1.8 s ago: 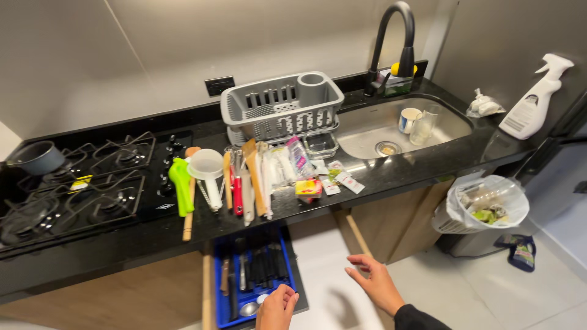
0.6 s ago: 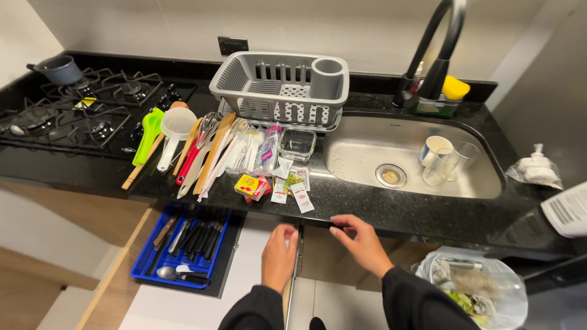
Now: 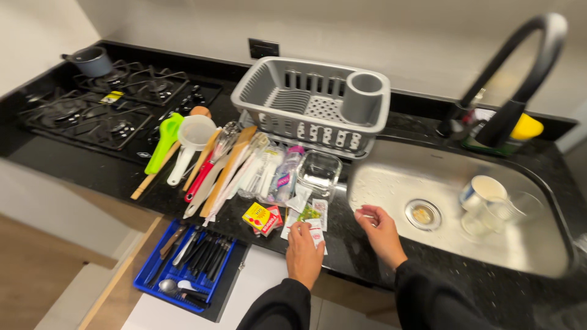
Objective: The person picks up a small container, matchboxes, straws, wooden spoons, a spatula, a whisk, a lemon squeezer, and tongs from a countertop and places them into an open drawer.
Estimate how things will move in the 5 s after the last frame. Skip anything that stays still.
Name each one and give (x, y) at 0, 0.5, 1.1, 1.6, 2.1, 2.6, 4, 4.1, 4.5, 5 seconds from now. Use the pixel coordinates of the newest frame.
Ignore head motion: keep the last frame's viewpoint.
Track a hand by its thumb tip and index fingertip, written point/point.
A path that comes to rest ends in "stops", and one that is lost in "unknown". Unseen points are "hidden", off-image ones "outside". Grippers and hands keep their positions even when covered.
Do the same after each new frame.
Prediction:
white sachet with red logo: (316, 235) (311, 223) (315, 178) (317, 169) (318, 173) (316, 175) (311, 178) (311, 178) hidden hidden
silvery white sachet: (320, 212) (320, 212) (320, 212) (320, 212) (326, 231) (328, 225) (317, 173) (317, 173) hidden hidden
white and orange-red sachet: (299, 197) (299, 197) (299, 197) (299, 197) (299, 197) (299, 197) (298, 198) (296, 197) (309, 172) (310, 169)
left hand: (323, 242)/(310, 226) (313, 230)/(303, 216) (315, 186)/(313, 178) (313, 177)/(308, 171) (310, 178)/(311, 168) (307, 176)/(307, 175) (294, 199)/(296, 196) (289, 198)/(292, 196) (302, 169)/(300, 170) (315, 165)/(304, 162)
right hand: (357, 214)/(360, 208) (329, 175)/(339, 172) (331, 177)/(331, 172) (332, 222)/(326, 205) (343, 219)/(328, 219) (343, 223)/(340, 221) (323, 179)/(324, 176) (322, 181)/(322, 174) (325, 155)/(318, 154) (325, 176)/(326, 168)

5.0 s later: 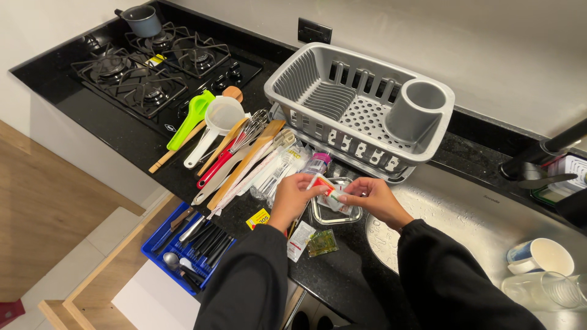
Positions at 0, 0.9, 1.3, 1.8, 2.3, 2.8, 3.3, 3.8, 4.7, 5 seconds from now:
white and orange-red sachet: (324, 188) (342, 189) (336, 192) (333, 191) (334, 193) (336, 192) hidden hidden (337, 193) (337, 193)
white sachet with red print: (300, 240) (300, 240) (300, 240) (300, 240) (313, 225) (324, 211) (335, 198) (322, 203) (333, 204) (331, 205)
left hand: (329, 188)/(319, 179) (329, 202)/(325, 197) (327, 190)/(323, 191) (329, 199)/(324, 193) (330, 199)/(325, 190) (329, 197)/(326, 192) (328, 198)/(327, 193) (326, 196)/(329, 193) (327, 209)/(331, 194) (325, 211)/(323, 204)
right hand: (338, 201)/(342, 192) (354, 191)/(362, 189) (336, 204)/(345, 198) (338, 196)/(346, 181) (307, 242)/(303, 239) (302, 244)/(303, 242) (344, 215)/(350, 207) (339, 211)/(336, 205) (339, 225)/(345, 218) (343, 211)/(342, 200)

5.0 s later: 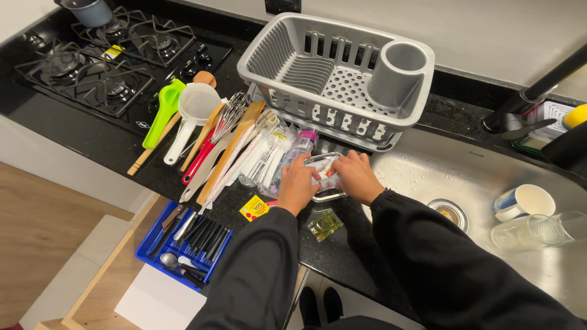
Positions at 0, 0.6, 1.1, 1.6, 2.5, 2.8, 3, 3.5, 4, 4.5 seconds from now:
green sauce sachet: (325, 225) (325, 225) (325, 225) (325, 225) (324, 225) (325, 229) (332, 219) (325, 191) (330, 188) (330, 188)
white sachet with red print: (327, 182) (325, 161) (314, 174) (324, 185) (333, 179) (334, 179) (332, 179) hidden hidden hidden
left hand: (319, 188)/(317, 181) (320, 190)/(315, 185) (314, 189)/(315, 184) (313, 186)/(316, 180) (321, 188)/(323, 175) (324, 189)/(321, 172) (323, 188)/(321, 173) (319, 181)/(324, 169) (313, 177)/(304, 163) (312, 172)/(305, 161)
right hand: (337, 186)/(335, 175) (338, 162)/(333, 157) (322, 185)/(324, 183) (331, 197)/(329, 182) (327, 232)/(319, 216) (337, 236)/(328, 225) (335, 222)/(333, 217) (328, 189)/(328, 187) (341, 169)/(348, 170) (342, 174)/(332, 163)

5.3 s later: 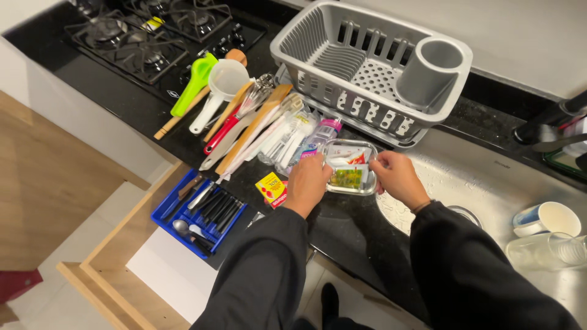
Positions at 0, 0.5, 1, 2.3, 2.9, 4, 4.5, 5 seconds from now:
small glass container: (349, 168) (281, 242) outside (214, 317) (221, 326) (206, 325) stops
yellow matchbox: (271, 187) (271, 187) (271, 187) (271, 187) (271, 187) (271, 187) (273, 186) (294, 184)
green sauce sachet: (347, 179) (288, 242) (219, 325) (220, 323) outside outside stops
white and orange-red sachet: (354, 159) (298, 223) (226, 309) (227, 311) (230, 322) (235, 327) stops
left hand: (325, 167)/(320, 169) (262, 230)/(260, 232) (188, 315)/(199, 300) (206, 311)/(204, 302) (208, 325)/(209, 314) (184, 212)/(194, 209) (228, 205)/(235, 190) (267, 205)/(271, 171)
right hand: (371, 163)/(372, 172) (318, 228)/(320, 232) (247, 317)/(249, 317) (238, 321)/(249, 307) (257, 328)/(258, 322) (226, 244)/(239, 234) (254, 207)/(273, 178) (285, 203)/(292, 175)

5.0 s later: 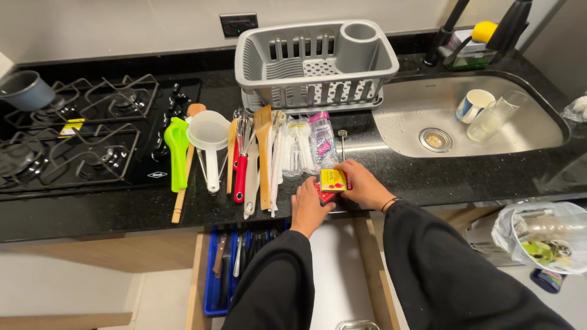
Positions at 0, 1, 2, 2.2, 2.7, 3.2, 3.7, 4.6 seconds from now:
yellow matchbox: (335, 180) (331, 283) (336, 326) (326, 326) outside outside outside outside
red matchbox: (325, 193) (318, 321) outside outside outside stops
left hand: (334, 207)/(314, 179) outside/(313, 305) outside outside outside outside outside (241, 276)/(246, 270)
right hand: (344, 196)/(334, 170) (338, 304)/(331, 272) outside/(338, 313) outside/(329, 314) outside/(320, 323) outside/(322, 327) outside (318, 278)/(318, 262)

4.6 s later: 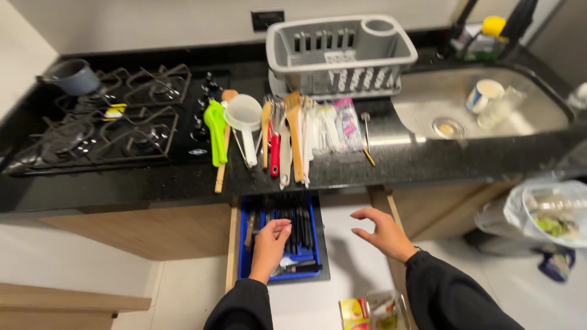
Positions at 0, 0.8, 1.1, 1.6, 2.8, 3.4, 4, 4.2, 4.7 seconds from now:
bunch of paper-wrapped straws: (307, 143) (307, 143) (305, 126) (307, 135) (295, 150) (295, 159) (291, 153) (298, 149) (302, 159)
left hand: (288, 226)/(290, 223) (307, 157)/(308, 153) (302, 154)/(302, 154) (311, 153)/(310, 152) (306, 160)/(308, 162) (310, 170)/(306, 176) (306, 162)/(301, 165) (311, 159)/(304, 163) (327, 172)/(320, 168)
right hand: (354, 230)/(353, 217) (367, 182)/(364, 178) (360, 178)/(357, 174) (330, 160)/(330, 156) (314, 161)/(313, 162) (314, 150)/(323, 145) (309, 175)/(315, 176) (315, 178)/(317, 180) (321, 205)/(314, 191)

